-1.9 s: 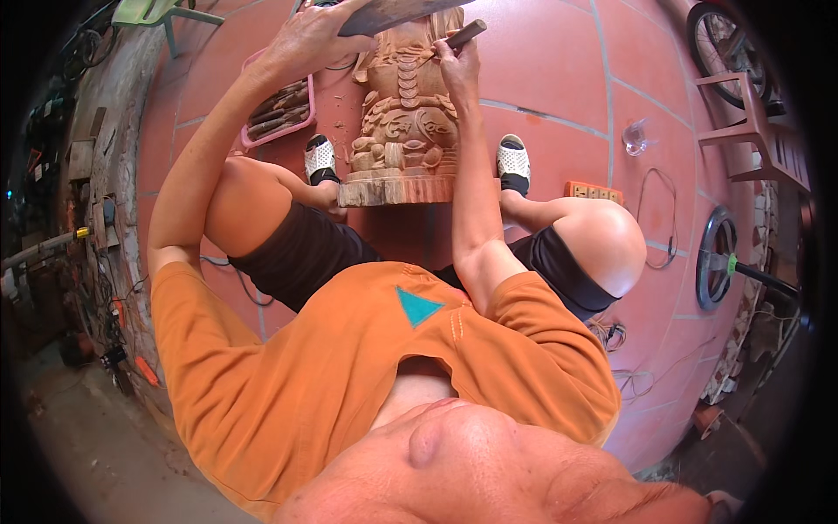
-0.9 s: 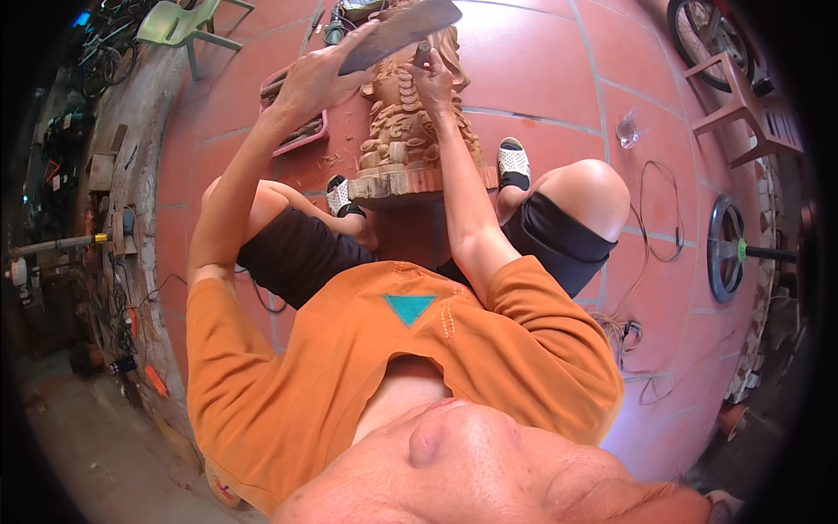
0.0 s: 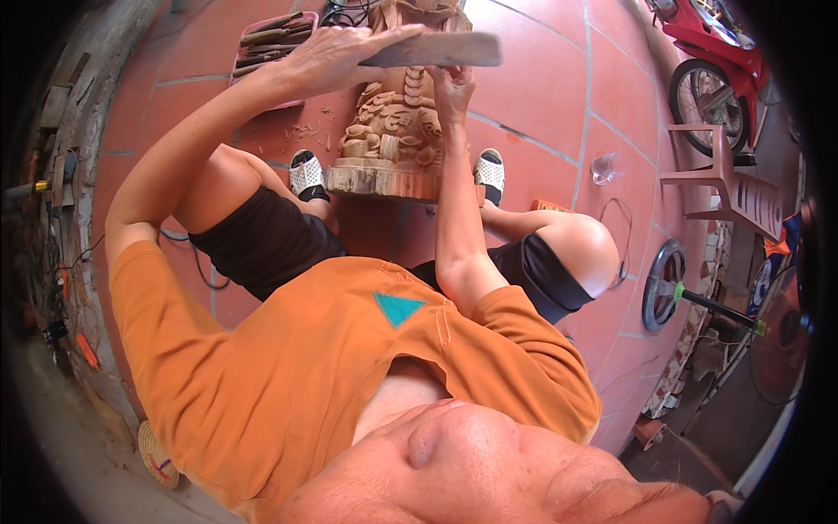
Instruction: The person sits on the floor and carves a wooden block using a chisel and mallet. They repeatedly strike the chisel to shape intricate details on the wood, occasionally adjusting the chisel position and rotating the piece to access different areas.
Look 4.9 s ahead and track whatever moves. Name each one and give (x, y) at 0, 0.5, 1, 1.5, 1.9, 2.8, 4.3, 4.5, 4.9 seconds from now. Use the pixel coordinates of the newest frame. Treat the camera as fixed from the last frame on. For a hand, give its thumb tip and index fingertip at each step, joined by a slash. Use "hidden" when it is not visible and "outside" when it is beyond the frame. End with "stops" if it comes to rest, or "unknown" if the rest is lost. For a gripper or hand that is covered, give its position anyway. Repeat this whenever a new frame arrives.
long flat wooden mallet: (393, 54) (397, 50) (397, 28) (412, 44) (417, 38) (401, 26) (383, 26) stops
carving chisel: (442, 63) (451, 62) (460, 61) (442, 61) (443, 60) (437, 55) (445, 51) (439, 50) (433, 51)
left hand: (385, 69)/(422, 24) (379, 62)/(423, 21) (383, 50)/(406, 0) (400, 66)/(430, 15) (406, 60)/(436, 6) (391, 42)/outside (374, 48)/outside (378, 48)/outside (384, 48)/outside
right hand: (426, 62)/(442, 51) (420, 59)/(434, 49) (439, 60)/(452, 53) (422, 60)/(433, 52) (423, 58)/(433, 51) (419, 59)/(428, 50) (426, 55)/(435, 48) (417, 55)/(430, 44) (414, 57)/(425, 46)

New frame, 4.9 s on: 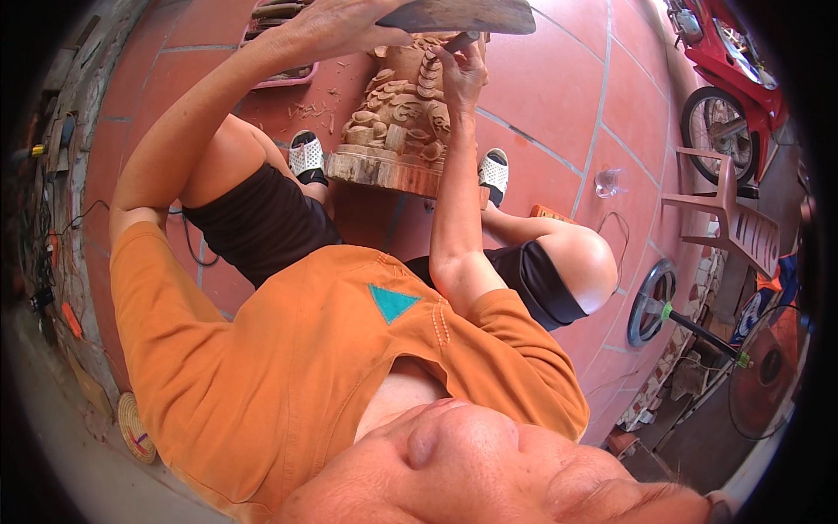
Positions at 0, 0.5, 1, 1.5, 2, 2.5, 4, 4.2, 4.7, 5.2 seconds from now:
long flat wooden mallet: (414, 17) (418, 22) (372, 17) (362, 72) (352, 83) (346, 80) (374, 61) stops
carving chisel: (454, 45) (449, 47) (458, 46) (454, 44) (443, 34) (436, 33) (432, 26) (428, 28) (422, 30) (414, 33)
left hand: (406, 37)/outside (408, 44)/outside (409, 30)/outside (384, 108)/(366, 66) (379, 108)/(364, 74) (375, 105)/(354, 61) (398, 91)/(374, 52) (399, 94)/(376, 54) (399, 92)/(375, 53) (401, 93)/(367, 47)
right hand: (433, 48)/(446, 38) (434, 47)/(445, 39) (439, 45)/(453, 37) (437, 47)/(445, 41) (425, 41)/(441, 33) (424, 46)/(431, 34) (420, 40)/(428, 29) (415, 42)/(421, 31) (411, 43)/(418, 30) (407, 44)/(417, 34)

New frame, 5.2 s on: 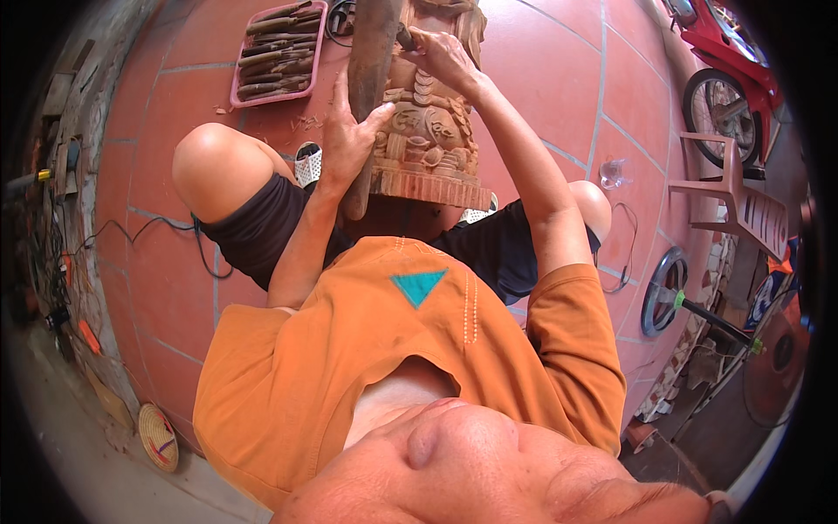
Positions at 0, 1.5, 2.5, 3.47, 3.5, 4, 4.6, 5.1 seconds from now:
carving chisel: (406, 41) (431, 45) (419, 48) (416, 55) (418, 54) (420, 54) (423, 52) (433, 58)
right hand: (400, 51)/(409, 41) (419, 58)/(423, 47) (408, 62)/(413, 51) (409, 67)/(415, 57) (410, 68)/(415, 57) (412, 67)/(417, 57) (415, 66)/(418, 56) (422, 70)/(422, 61)

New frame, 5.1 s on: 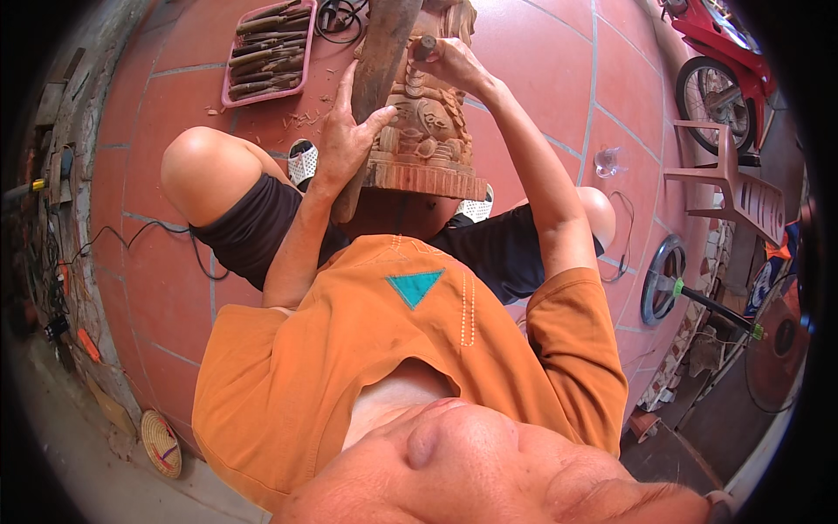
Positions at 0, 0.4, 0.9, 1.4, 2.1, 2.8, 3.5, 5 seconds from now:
long flat wooden mallet: (373, 79) (383, 83) (385, 88) (380, 83) (379, 83) (394, 93) (377, 81) (400, 86)
carving chisel: (423, 50) (426, 53) (432, 57) (437, 51) (430, 53) (439, 52) (449, 51) hidden
left hand: (394, 108)/(357, 61) (400, 113)/(366, 63) (397, 119)/(368, 67) (396, 116)/(364, 64) (399, 114)/(368, 61) (406, 125)/(378, 70) (395, 116)/(361, 63) (411, 125)/(384, 64)
right hand: (413, 63)/(413, 54) (413, 64)/(412, 55) (415, 68)/(412, 56) (420, 64)/(420, 55) (418, 64)/(415, 55) (417, 69)/(413, 58) (432, 64)/(428, 55) (421, 68)/(422, 55)

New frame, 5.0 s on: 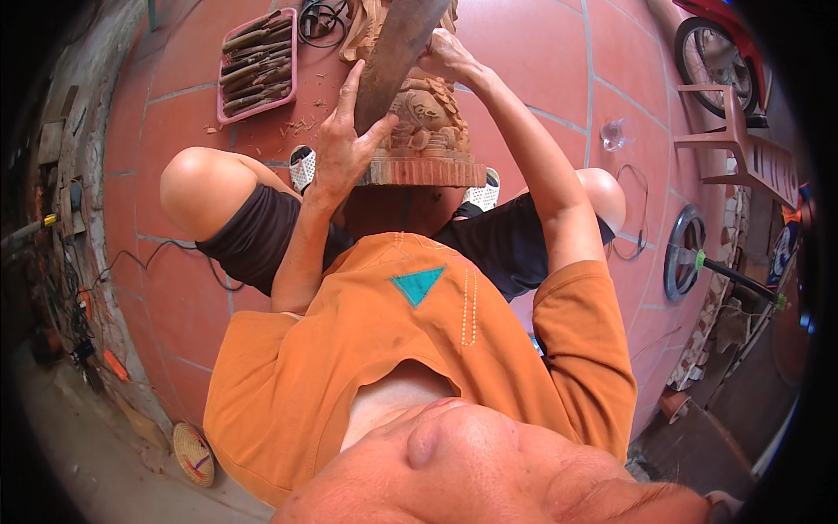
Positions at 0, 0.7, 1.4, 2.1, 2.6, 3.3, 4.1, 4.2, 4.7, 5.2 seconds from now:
long flat wooden mallet: (380, 81) (358, 77) (361, 79) (389, 33) (402, 25) (395, 21) (407, 32) (410, 37) stops
carving chisel: hidden (448, 40) (464, 59) (448, 44) (435, 43) (446, 49) (451, 52) (452, 52) (445, 50) (443, 49)
left hand: (396, 119)/(361, 62) (382, 106)/(344, 64) (381, 108)/(354, 64) (403, 62)/outside (394, 51)/outside (387, 50)/outside (402, 59)/outside (401, 62)/(433, 5) (406, 61)/(444, 5) (408, 62)/(442, 7)
right hand: (407, 61)/(407, 48) (429, 55)/(428, 43) (442, 52)/(446, 50) (425, 44)/(429, 42) (416, 45)/(424, 41) (425, 50)/(430, 46) (427, 51)/(432, 49) (426, 51)/(432, 50) stops

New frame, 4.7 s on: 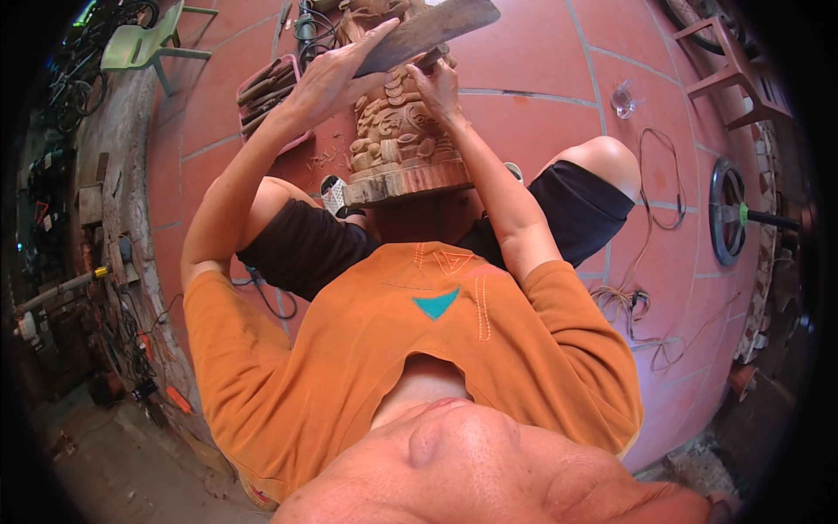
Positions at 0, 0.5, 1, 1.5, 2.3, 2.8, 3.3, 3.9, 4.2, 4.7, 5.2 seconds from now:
long flat wooden mallet: (382, 55) (385, 55) (370, 60) (371, 56) (380, 67) (362, 66) (377, 74) (350, 63) (313, 86) (304, 103) (320, 91)
carving chisel: (429, 59) (427, 59) (443, 65) (435, 63) (422, 68) (434, 63) (429, 73) (442, 57) (437, 54) (417, 54) (408, 58)
left hand: (384, 78)/(396, 20) (387, 79)/(397, 22) (367, 83)/(378, 31) (373, 79)/(382, 22) (380, 89)/(388, 35) (360, 88)/(367, 35) (380, 96)/(384, 43) (361, 83)/(352, 32) (334, 55)/(340, 43) (319, 69)/(335, 67) (351, 80)/(341, 59)

